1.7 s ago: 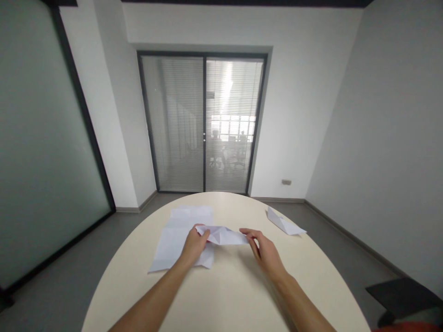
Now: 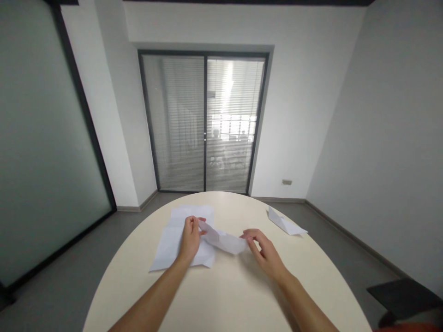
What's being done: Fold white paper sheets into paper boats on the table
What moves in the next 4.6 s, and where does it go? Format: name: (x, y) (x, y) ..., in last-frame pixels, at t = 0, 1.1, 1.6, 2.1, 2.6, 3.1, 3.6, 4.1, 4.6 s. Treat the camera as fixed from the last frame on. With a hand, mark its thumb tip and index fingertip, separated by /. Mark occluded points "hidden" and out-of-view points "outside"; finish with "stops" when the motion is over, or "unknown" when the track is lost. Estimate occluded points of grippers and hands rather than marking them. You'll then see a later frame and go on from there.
white paper sheet: (223, 240) (229, 239) (224, 231) (225, 223) (222, 224) (226, 230) (230, 258) (229, 232) (231, 249)
left hand: (197, 217)/(199, 220) (221, 232)/(223, 237) (218, 237)/(218, 226) (212, 230)/(209, 224) (208, 223)/(206, 220) (211, 223)/(210, 220) (225, 230)/(230, 230) (201, 217)/(198, 220) (202, 220)/(198, 217)
right hand: (249, 239)/(243, 239) (233, 257)/(233, 247) (236, 247)/(232, 247) (254, 229)/(254, 234) (252, 229)/(255, 233) (251, 229)/(251, 228) (234, 248)/(228, 242) (257, 227)/(255, 225) (259, 229)/(257, 234)

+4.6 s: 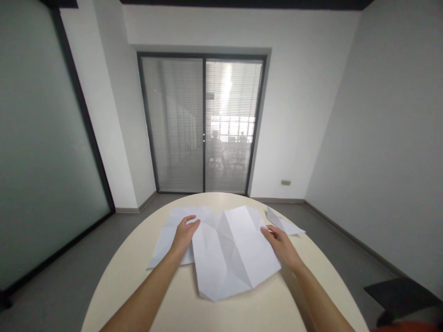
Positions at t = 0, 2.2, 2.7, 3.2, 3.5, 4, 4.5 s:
white paper sheet: (233, 251) (183, 239) stops
white paper sheet: (284, 222) (255, 229) (255, 239) (255, 241) (255, 241) (254, 244) (252, 239)
right hand: (262, 230)/(260, 235) (251, 244)/(250, 246) (240, 250)/(237, 252) unknown

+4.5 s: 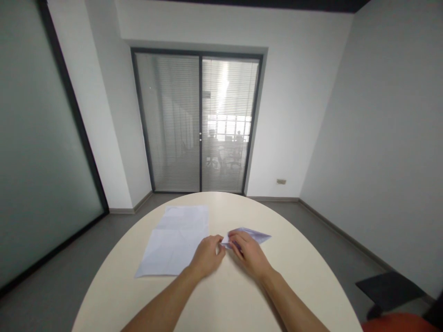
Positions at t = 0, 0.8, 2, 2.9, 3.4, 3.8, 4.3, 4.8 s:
white paper sheet: (246, 237) (236, 240) (228, 241) (238, 238) (233, 239) (232, 236) (229, 233) (234, 236)
left hand: (222, 247)/(226, 244) (218, 241)/(221, 237) (210, 228)/(211, 227) (221, 237)/(223, 234) (215, 232)/(218, 230) (214, 231)/(216, 229) (205, 226)/(205, 224) (207, 226)/(207, 222)
right hand: (231, 244)/(228, 244) (249, 239)/(243, 231) (246, 248)/(244, 252) (257, 224)/(257, 225) (249, 240)/(245, 236) (254, 232)/(252, 235) (263, 227)/(261, 232) (264, 226)/(264, 230)

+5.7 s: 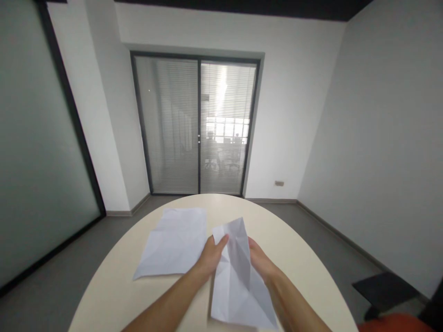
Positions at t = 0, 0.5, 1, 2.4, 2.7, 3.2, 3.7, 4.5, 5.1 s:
white paper sheet: (237, 277) (222, 246) (205, 226) (219, 238) (223, 241) (230, 257) (225, 269) (223, 268) (217, 276)
stack of white paper sheets: (173, 243) (173, 243) (173, 243) (222, 252) (224, 252) (229, 265) (225, 269) (222, 267) (217, 275)
left hand: (230, 234)/(231, 234) (199, 220)/(198, 221) (175, 217)/(178, 216) (205, 235)/(198, 225) (202, 240)/(201, 222) (210, 246)/(202, 223) (193, 227)/(197, 223) (193, 223)/(197, 225) (203, 240)/(202, 234)
right hand: (236, 241)/(228, 233) (252, 229)/(251, 228) (249, 234)/(250, 225) (235, 254)/(237, 228) (242, 226)/(247, 222) (245, 237)/(247, 224) (240, 242)/(239, 224) (236, 242)/(234, 223) (228, 257)/(222, 228)

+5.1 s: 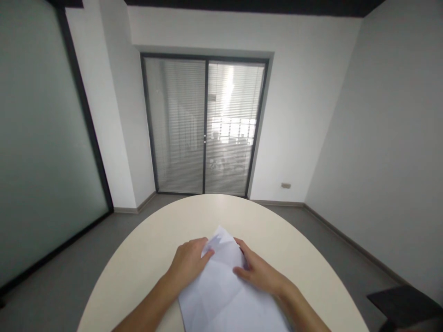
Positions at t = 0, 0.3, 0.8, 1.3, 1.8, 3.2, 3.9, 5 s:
white paper sheet: (225, 290) (227, 265) (230, 248) (232, 246) (234, 250) (166, 231) stops
stack of white paper sheets: (225, 290) (227, 265) (231, 248) (232, 245) (234, 248) (166, 234) stops
left hand: (211, 251)/(210, 244) (196, 229)/(194, 230) (192, 236)/(192, 233) (201, 246)/(201, 244) (203, 251)/(200, 244) (144, 245)/(131, 228) (221, 254)/(222, 240) (220, 254)/(221, 242)
right hand: (238, 272)/(231, 239) (254, 251)/(254, 237) (270, 239)/(267, 232) (262, 244)/(269, 224) (262, 250)/(257, 240) (264, 247)/(260, 245) (242, 250)/(244, 246) unknown

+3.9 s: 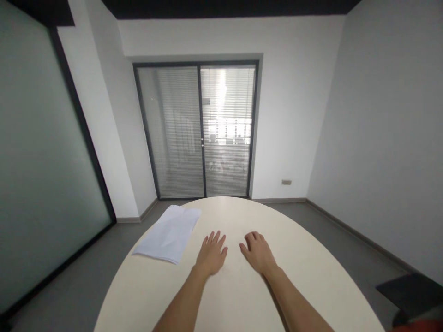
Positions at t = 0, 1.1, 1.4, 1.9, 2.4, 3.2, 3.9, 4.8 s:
white paper sheet: (170, 233) (170, 233) (170, 233) (170, 233) (171, 232) (171, 230) (236, 238) (235, 258)
left hand: (225, 248)/(225, 236) (224, 249)/(224, 239) (224, 248)/(224, 238) (201, 238)/(192, 228) (193, 236)/(191, 233) (188, 231)/(186, 233) (238, 262)/(239, 261) (227, 250)/(224, 236)

